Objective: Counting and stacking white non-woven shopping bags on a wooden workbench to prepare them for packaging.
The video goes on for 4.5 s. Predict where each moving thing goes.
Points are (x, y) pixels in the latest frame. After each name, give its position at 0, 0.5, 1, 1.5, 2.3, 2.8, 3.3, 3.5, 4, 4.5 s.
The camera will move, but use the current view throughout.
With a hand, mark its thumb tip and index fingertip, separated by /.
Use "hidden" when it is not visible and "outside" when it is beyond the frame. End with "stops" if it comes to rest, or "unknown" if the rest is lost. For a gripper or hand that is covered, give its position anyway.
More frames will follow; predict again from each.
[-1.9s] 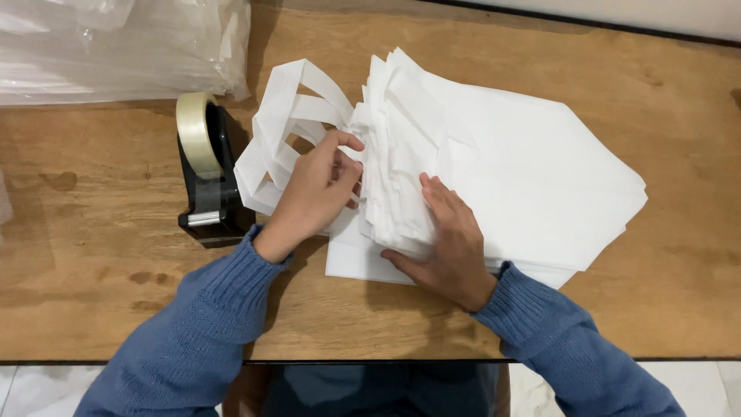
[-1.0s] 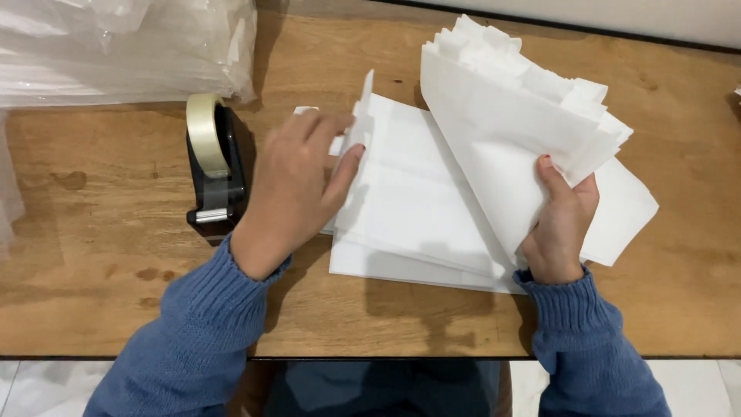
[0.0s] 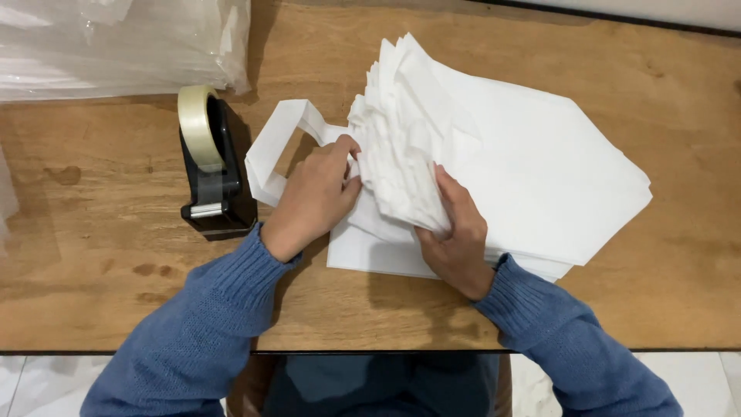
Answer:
stack of white non-woven bags: (484, 168) (483, 173) (489, 165) (497, 160) (478, 165) (477, 170) (478, 169) (481, 167) (485, 166) (484, 158)
left hand: (354, 180)/(353, 159) (351, 151)/(361, 137) (342, 222)/(343, 162) (417, 234)/(414, 193) (434, 240)/(436, 214) (397, 233)/(411, 224) (372, 169)/(344, 133) (356, 169)/(338, 128) (375, 172)/(366, 139) (400, 190)/(388, 148)
right hand: (418, 210)/(443, 171) (439, 195)/(457, 182) (522, 150)/(541, 141) (518, 158)/(540, 151) (471, 204)/(490, 202) (447, 214)/(457, 210) (478, 186)/(503, 172) (482, 184)/(506, 170) (492, 180)/(518, 167) (508, 181)/(538, 173)

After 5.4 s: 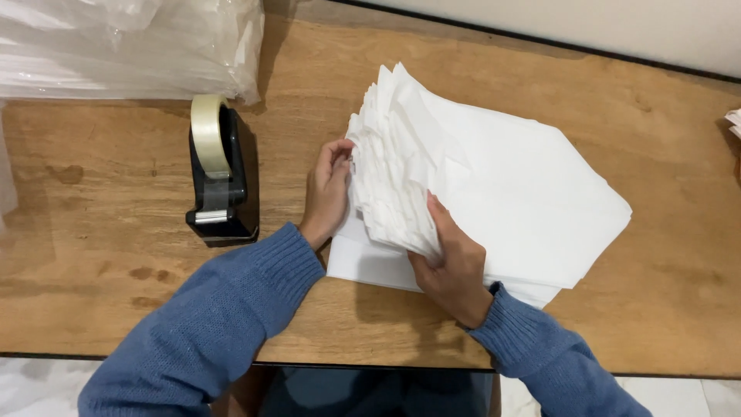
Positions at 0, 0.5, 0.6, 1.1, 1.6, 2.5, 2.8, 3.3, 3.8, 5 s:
stack of white non-woven bags: (475, 185) (479, 194) (479, 193) (470, 194) (472, 198) (465, 209) (493, 148) (513, 137) (511, 137) (446, 81)
left hand: (343, 167)/(356, 149) (400, 192)/(387, 133) (406, 220)/(395, 148) (395, 231)/(379, 170) (385, 165)/(372, 167) (385, 197)/(355, 138) (385, 159)/(346, 60) (379, 167)/(324, 65) (369, 171)/(361, 133) (351, 60)/(340, 46)
right hand: (409, 246)/(433, 206) (374, 277)/(394, 211) (379, 266)/(407, 206) (524, 178)/(553, 147) (580, 197)/(599, 181) (557, 235)/(571, 221) (588, 196)/(604, 177) (627, 205)/(682, 159) (653, 215)/(658, 180) (552, 98)/(581, 84)

